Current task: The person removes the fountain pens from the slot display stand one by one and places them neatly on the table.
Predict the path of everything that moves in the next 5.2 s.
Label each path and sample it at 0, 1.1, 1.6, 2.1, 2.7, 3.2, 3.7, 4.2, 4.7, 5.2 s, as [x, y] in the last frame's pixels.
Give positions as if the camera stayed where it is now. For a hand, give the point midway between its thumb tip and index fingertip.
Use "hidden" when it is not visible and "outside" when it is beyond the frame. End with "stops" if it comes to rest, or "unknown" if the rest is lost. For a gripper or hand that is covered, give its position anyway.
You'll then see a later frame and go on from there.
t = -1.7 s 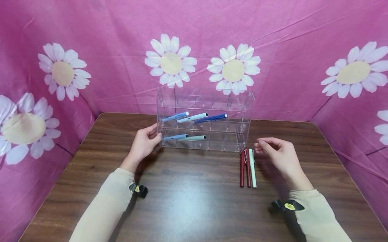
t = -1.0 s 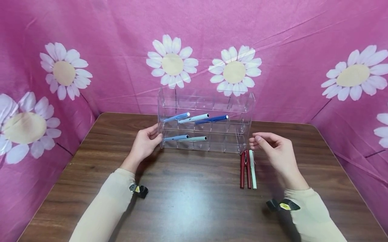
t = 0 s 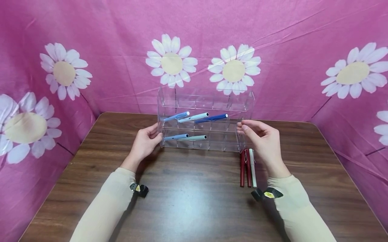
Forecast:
dark blue fountain pen: [212, 118] [212, 118] [212, 118] [212, 118] [217, 117] [223, 115] [230, 112] [237, 112] [244, 120] [249, 126]
right hand: [248, 124] [235, 116] [228, 114] [226, 113] [234, 111] [242, 107] [251, 104] [260, 102] [265, 105] [267, 108]

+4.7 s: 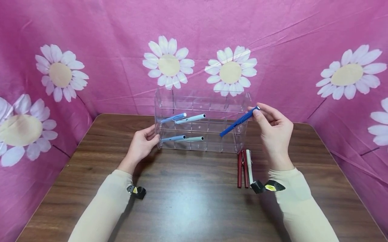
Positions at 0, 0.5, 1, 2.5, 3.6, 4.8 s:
dark blue fountain pen: [240, 121] [246, 126] [251, 134] [258, 159] [257, 167] [255, 170]
right hand: [261, 106] [263, 109] [267, 113] [263, 137] [260, 149] [260, 153]

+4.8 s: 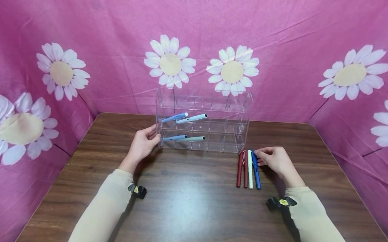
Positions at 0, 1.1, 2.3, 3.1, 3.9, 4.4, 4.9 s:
right hand: [261, 153] [264, 144] [253, 135] [237, 134] [219, 138] [210, 138] [203, 139]

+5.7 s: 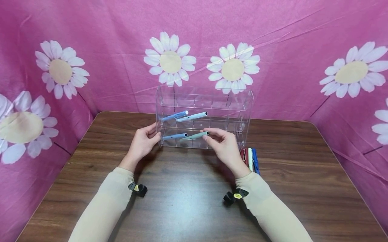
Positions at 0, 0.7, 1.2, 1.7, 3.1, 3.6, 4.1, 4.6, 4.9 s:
sage green fountain pen: [196, 136] [202, 132] [208, 133] [220, 137] [245, 145] [253, 149] [259, 155] [262, 160] [262, 162]
right hand: [207, 134] [216, 127] [222, 124] [230, 124] [254, 125] [261, 130] [267, 135] [268, 140] [268, 143]

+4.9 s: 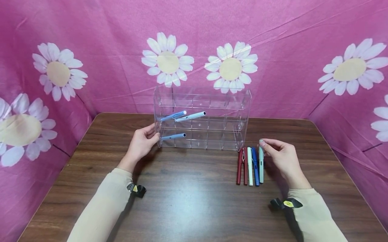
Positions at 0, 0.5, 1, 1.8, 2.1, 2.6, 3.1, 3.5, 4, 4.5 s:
right hand: [267, 141] [265, 144] [263, 146] [265, 148] [265, 148] [265, 149] [267, 149] [268, 144] [264, 141] [258, 137]

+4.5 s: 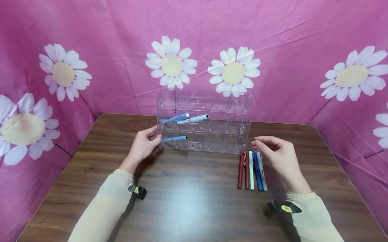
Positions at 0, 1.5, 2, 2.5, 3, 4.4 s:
right hand: [260, 141] [236, 129] [229, 124] [223, 122] [219, 120] [208, 116]

